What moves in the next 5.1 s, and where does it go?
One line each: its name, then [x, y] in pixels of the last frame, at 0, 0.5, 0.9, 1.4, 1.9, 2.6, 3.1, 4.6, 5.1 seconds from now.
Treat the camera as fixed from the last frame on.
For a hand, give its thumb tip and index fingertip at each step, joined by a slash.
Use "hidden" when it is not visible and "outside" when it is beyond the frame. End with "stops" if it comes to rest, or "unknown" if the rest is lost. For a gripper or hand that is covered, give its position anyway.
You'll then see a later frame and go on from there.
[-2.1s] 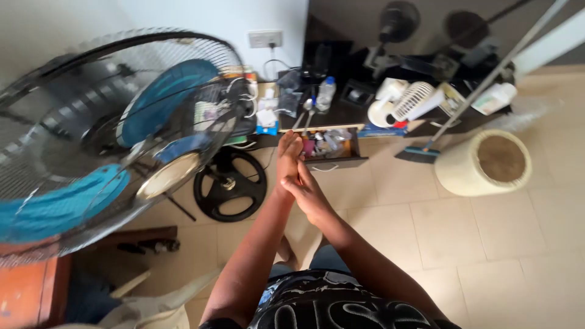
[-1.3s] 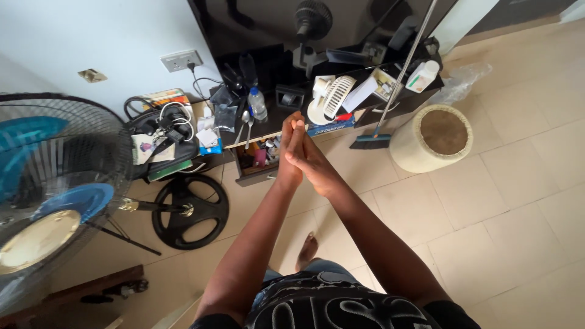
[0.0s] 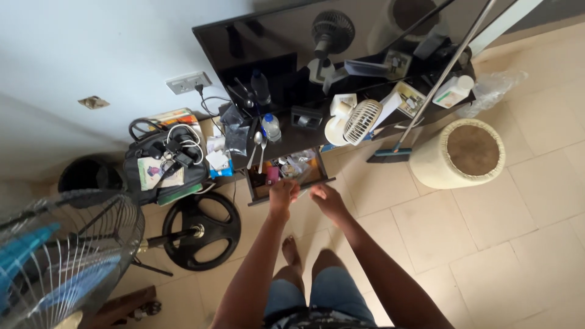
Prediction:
dark wooden drawer with metal handle: [289, 178] [289, 178] [289, 178] [297, 186] [293, 185] [285, 164] [254, 125] stops
left hand: [293, 182]/[297, 184] [301, 206]/[303, 207] [290, 212]/[290, 215] [276, 203]/[276, 203] [281, 206]/[279, 206] [280, 182]/[265, 172] [276, 166]/[263, 157] [303, 135]/[307, 133] [298, 103]/[303, 101]
right hand: [311, 196]/[311, 191] [324, 210]/[324, 210] [317, 205]/[316, 207] [315, 194]/[312, 195] [313, 189]/[310, 192] [303, 169]/[308, 162] [294, 161]/[298, 152] [315, 140]/[309, 134] [306, 110]/[302, 102]

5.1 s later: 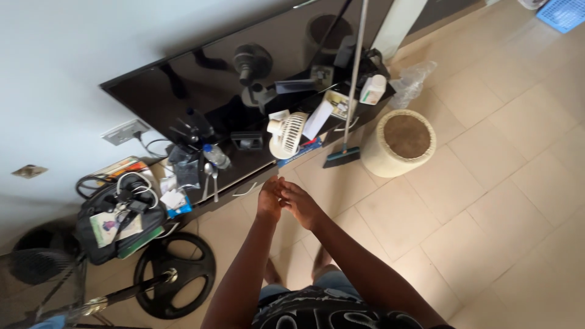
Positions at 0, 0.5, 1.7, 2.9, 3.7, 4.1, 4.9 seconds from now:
blue broom with metal pole: [354, 78] [354, 78] [354, 78] [345, 29] [358, 30] [372, 24] [385, 10]
left hand: [275, 181]/[278, 176] [303, 192]/[307, 188] [332, 130]/[335, 128] [333, 49]/[331, 46] [358, 61]/[340, 51] [369, 58]/[361, 51] [374, 41]/[370, 39]
right hand: [284, 191]/[278, 181] [317, 205]/[309, 195] [339, 138]/[336, 127] [340, 29]/[337, 24] outside outside outside

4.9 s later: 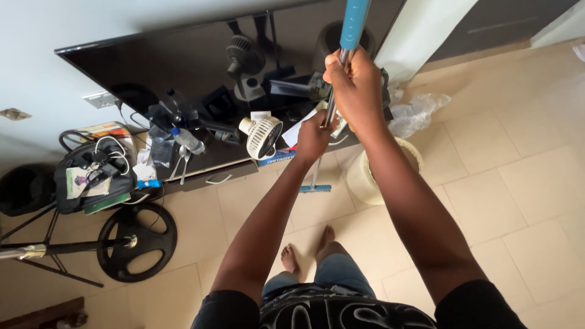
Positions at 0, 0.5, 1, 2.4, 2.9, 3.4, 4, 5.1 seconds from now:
blue broom with metal pole: [328, 119] [324, 135] [288, 164] [212, 185] [230, 195] [245, 196] [197, 182] [219, 164]
left hand: [337, 121]/[333, 118] [326, 140]/[327, 134] [296, 164]/[291, 155] [227, 186]/[221, 180] [247, 195]/[241, 187] [267, 196]/[262, 186] [221, 184]/[214, 178] [233, 173]/[233, 163]
right hand: [329, 57]/[333, 64] [338, 59]/[346, 50] [279, 110]/[291, 112] [214, 163]/[216, 155] [216, 179]/[219, 175] [216, 180]/[215, 172] [195, 161]/[191, 151] [218, 153]/[218, 143]

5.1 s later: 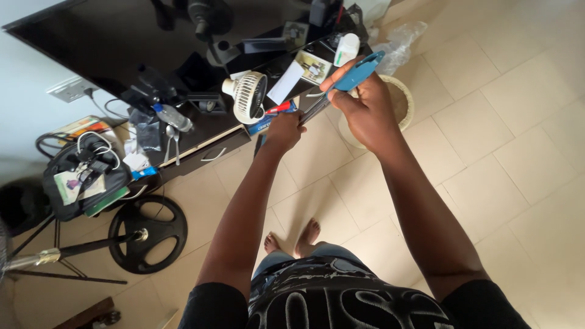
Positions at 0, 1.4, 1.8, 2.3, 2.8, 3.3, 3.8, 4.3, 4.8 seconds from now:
blue broom with metal pole: [305, 117] [369, 139] [331, 98] [319, 84] [351, 113] [379, 145] [376, 135] [372, 124] [395, 136]
left hand: [305, 129]/[302, 120] [368, 159]/[366, 150] [332, 118]/[332, 109] [320, 106]/[321, 98] [350, 140]/[350, 130] [376, 171]/[375, 161] [368, 153]/[371, 149] [364, 139]/[368, 136] [385, 159]/[384, 150]
right hand: [332, 93]/[333, 81] [424, 109]/[433, 96] [400, 81]/[409, 72] [371, 67]/[380, 56] [382, 86]/[381, 79] [393, 122]/[394, 117] [427, 120]/[433, 109] [428, 116]/[438, 108] [441, 118]/[447, 107]

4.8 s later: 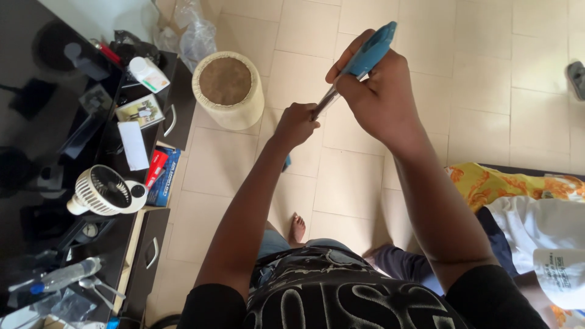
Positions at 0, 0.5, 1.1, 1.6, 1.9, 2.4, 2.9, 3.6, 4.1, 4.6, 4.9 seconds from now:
blue broom with metal pole: [317, 111] [349, 129] [407, 190] [409, 218] [408, 197] [404, 182] [407, 179] [383, 180] [397, 166] [413, 144] [414, 143]
left hand: [319, 125]/[312, 121] [357, 143]/[349, 135] [391, 201]/[398, 195] [392, 219]/[393, 219] [398, 197]/[401, 196] [393, 182]/[396, 179] [397, 178]/[402, 176] [367, 179]/[370, 183] [383, 166]/[387, 169] [404, 150]/[400, 150] [402, 149]/[395, 148]
right hand: [348, 80]/[343, 71] [366, 109]/[364, 102] [510, 170]/[565, 136] [508, 208]/[550, 200] [485, 203]/[525, 192] [447, 195]/[480, 191] [462, 188]/[504, 181] [478, 159]/[517, 159] [465, 143]/[499, 137] [427, 135]/[458, 126] [447, 118]/[486, 112]

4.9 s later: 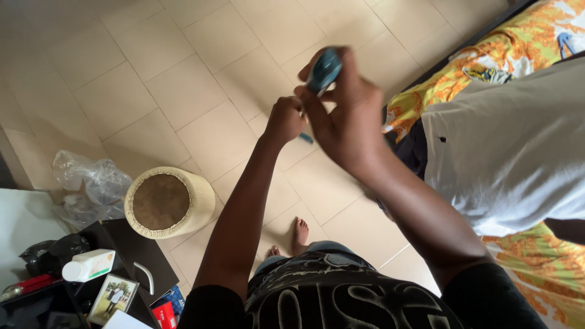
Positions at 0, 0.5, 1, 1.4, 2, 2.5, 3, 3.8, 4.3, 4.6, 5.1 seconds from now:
blue broom with metal pole: [304, 110] [284, 127] [271, 128] [279, 121] [284, 112] [262, 114] [262, 114] [277, 113] [301, 125] [313, 140] [313, 134]
left hand: [306, 114]/[301, 117] [278, 137]/[283, 139] [267, 136]/[273, 136] [278, 129]/[282, 130] [281, 123]/[290, 123] [258, 124]/[264, 127] [266, 123]/[273, 124] [285, 118]/[284, 122] [313, 142]/[312, 132] [325, 155]/[320, 146] [321, 147]/[318, 140]
right hand: [300, 86]/[320, 64] [314, 49]/[338, 31] [290, 69]/[309, 49] [276, 85]/[292, 66] [286, 61]/[310, 35] [284, 53]/[305, 31] [262, 71]/[279, 55] [259, 92]/[270, 71] [329, 60]/[352, 36] [347, 67]/[367, 41] [339, 83]/[356, 53]

